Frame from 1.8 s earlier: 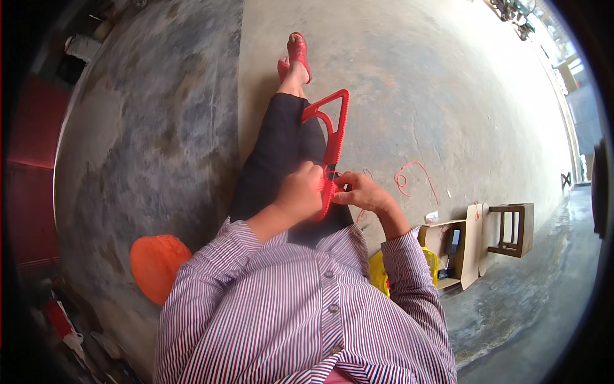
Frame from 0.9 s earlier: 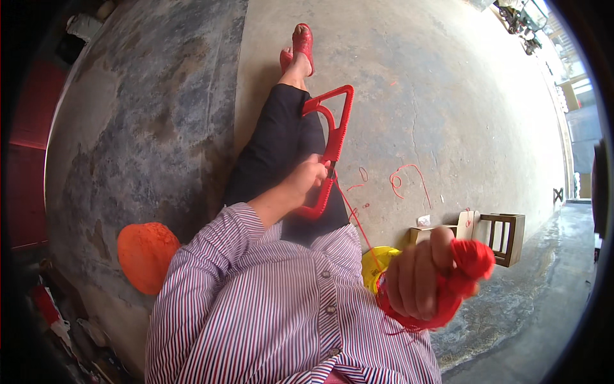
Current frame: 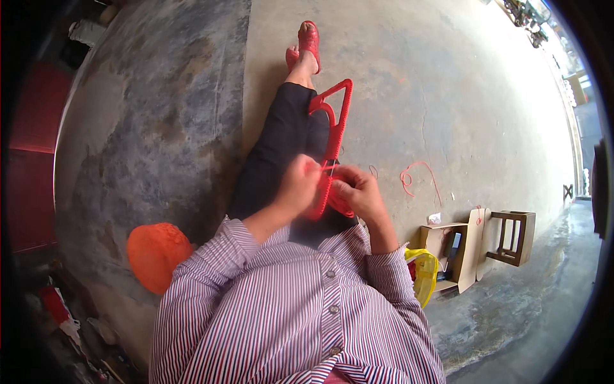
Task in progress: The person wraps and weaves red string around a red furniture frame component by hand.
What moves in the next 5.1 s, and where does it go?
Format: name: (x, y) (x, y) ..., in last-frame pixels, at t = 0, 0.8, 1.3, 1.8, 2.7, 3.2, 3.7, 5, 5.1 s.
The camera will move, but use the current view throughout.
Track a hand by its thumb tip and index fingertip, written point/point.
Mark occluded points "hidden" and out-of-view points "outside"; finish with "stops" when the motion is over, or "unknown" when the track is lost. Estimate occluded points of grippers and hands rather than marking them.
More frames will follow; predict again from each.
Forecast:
bundle of red string: (340, 199) (469, 231) (413, 228) (308, 178) (445, 190) (360, 206) (371, 239) (333, 194) (332, 192)
left hand: (316, 166)/(313, 169) (331, 155)/(330, 152) (349, 188)/(343, 158) (303, 167)/(316, 155) (331, 173)/(339, 163) (331, 178)/(339, 167) (330, 172)/(332, 151) (308, 159)/(307, 176) (314, 167)/(311, 181)
right hand: (333, 183)/(330, 176) (499, 204)/(488, 182) (443, 207)/(429, 190) (389, 167)/(373, 164) (471, 188)/(460, 172) (348, 183)/(354, 183) (409, 201)/(396, 194) (346, 195)/(343, 184) (330, 191)/(330, 178)

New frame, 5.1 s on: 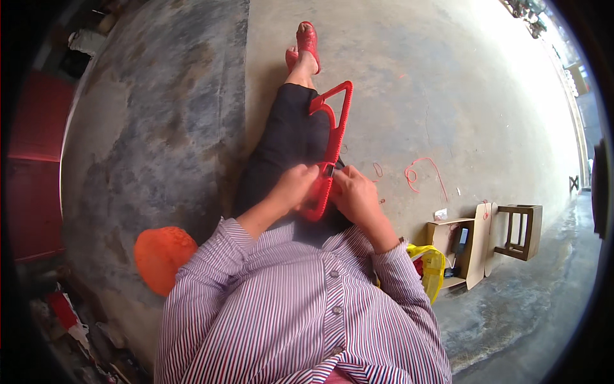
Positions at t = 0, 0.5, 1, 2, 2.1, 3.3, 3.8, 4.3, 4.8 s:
bundle of red string: (335, 190) (326, 177) (526, 243) (365, 197) (366, 197) (350, 188) (385, 189) (303, 158) (346, 183)
left hand: (316, 166)/(314, 180) (317, 144)/(325, 150) (332, 157)/(329, 152) (329, 190)/(331, 174) (330, 192)/(332, 175) (325, 175)/(325, 163) (331, 175)/(327, 159) (290, 128)/(309, 121) (319, 180)/(321, 173)
right hand: (333, 189)/(332, 176) (327, 191)/(337, 167) (534, 239)/(525, 243) (386, 185)/(362, 176) (385, 184)/(362, 176) (357, 176)/(345, 173) (392, 183)/(379, 176) (396, 178)/(360, 166) (342, 193)/(343, 179)

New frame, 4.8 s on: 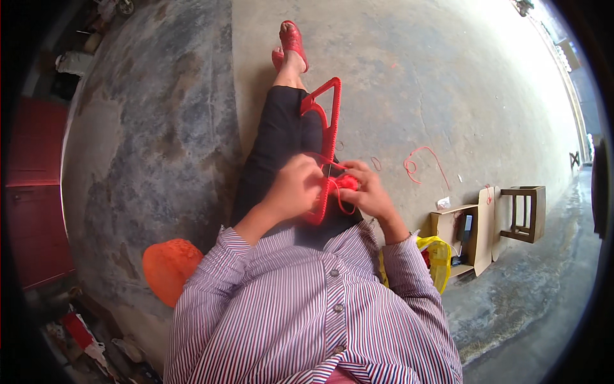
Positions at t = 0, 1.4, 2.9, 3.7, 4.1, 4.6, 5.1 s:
red string-wrapped frame: (329, 145) (334, 157) (329, 152) (323, 158) (328, 153) stops
bundle of red string: (343, 182) (388, 239) (527, 206) (355, 216) (314, 200) (355, 173) (443, 195)
left hand: (316, 182)/(316, 174) (327, 186)/(328, 175) (320, 166)/(320, 157) (354, 214)/(360, 189) (302, 202)/(309, 193) (317, 179)/(317, 160) (325, 183)/(335, 171)
right hand: (340, 193)/(340, 178) (398, 229)/(390, 220) (535, 202)/(525, 207) (354, 220)/(341, 199) (337, 199)/(335, 184) (376, 179)/(377, 164) (467, 174)/(447, 149)

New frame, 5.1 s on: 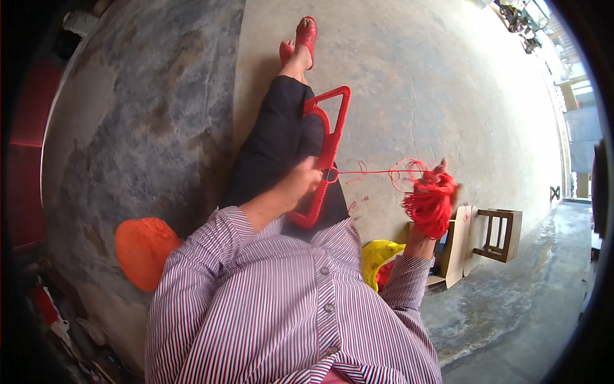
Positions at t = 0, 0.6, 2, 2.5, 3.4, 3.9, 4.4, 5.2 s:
red string-wrapped frame: (329, 150) (331, 150) (321, 149) (332, 144) (329, 148) (329, 149) (343, 99) (326, 149)
bundle of red string: (431, 203) (359, 216) hidden (316, 184) (370, 197) (406, 220) (324, 166) (361, 178)
left hand: (321, 177)/(330, 166) (319, 178)/(329, 169) (305, 179)/(302, 185) (303, 163)/(307, 154) (321, 161)/(318, 155) (322, 168)/(325, 159) (322, 169)/(331, 148) (316, 169)/(320, 157)
right hand: (455, 185)/(439, 160) (353, 205)/(356, 194) (315, 202)/(321, 171) (321, 197)/(330, 170) (368, 185)/(365, 187) (413, 200)/(408, 198) (374, 191)/(347, 175) (391, 175)/(390, 169)

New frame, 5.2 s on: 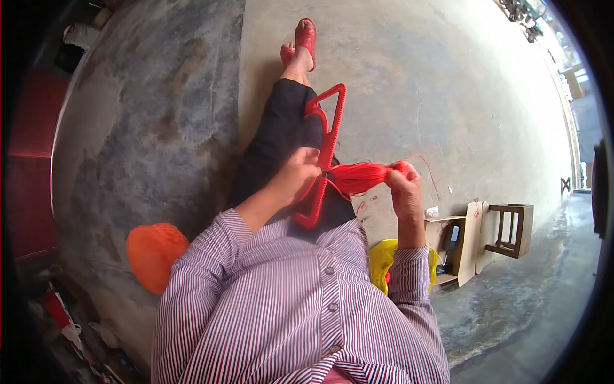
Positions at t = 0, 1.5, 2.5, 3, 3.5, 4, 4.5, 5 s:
red string-wrapped frame: (328, 149) (330, 146) (328, 148) (327, 148) (329, 149) (339, 115) (326, 149) (327, 148)
bundle of red string: (365, 177) (395, 208) (503, 189) (345, 182) (396, 192) (335, 185) (311, 191) (299, 196)
left hand: (319, 170)/(323, 157) (321, 155)/(322, 152) (322, 164)/(318, 156) (320, 166)/(329, 155) (320, 168)/(325, 163) (338, 171)/(350, 156) (295, 193)/(310, 178) (285, 191)/(291, 190)
right hand: (395, 172)/(394, 167) (388, 223)/(378, 197) (508, 188)/(502, 176) (345, 176)/(337, 165) (389, 194)/(390, 189) (362, 207)/(335, 189) (348, 160)/(343, 164) (335, 169)/(330, 168)

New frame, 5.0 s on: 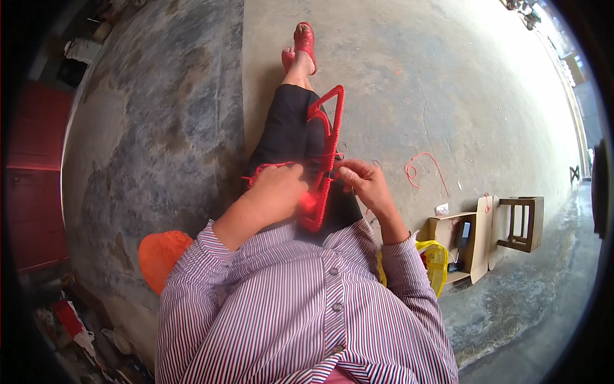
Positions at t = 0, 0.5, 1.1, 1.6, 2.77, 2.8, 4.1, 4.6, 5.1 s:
bundle of red string: (305, 200) (328, 198) (421, 142) (377, 191) (351, 194) (345, 200) (384, 190) (381, 188) (378, 200)
left hand: (291, 195)/(297, 194) (314, 198)/(314, 183) (315, 174)/(320, 158) (326, 178)/(337, 167) (316, 157)/(310, 151) (310, 161)/(304, 156) (325, 172)/(325, 153) (325, 175)/(335, 167) (325, 174)/(335, 167)
right hand: (339, 171)/(335, 171) (330, 209)/(335, 192) (444, 171)/(435, 140) (376, 184)/(374, 166) (375, 199)/(369, 182) (364, 204)/(358, 190) (381, 178)/(376, 162) (370, 178)/(364, 165) (370, 190)/(375, 189)

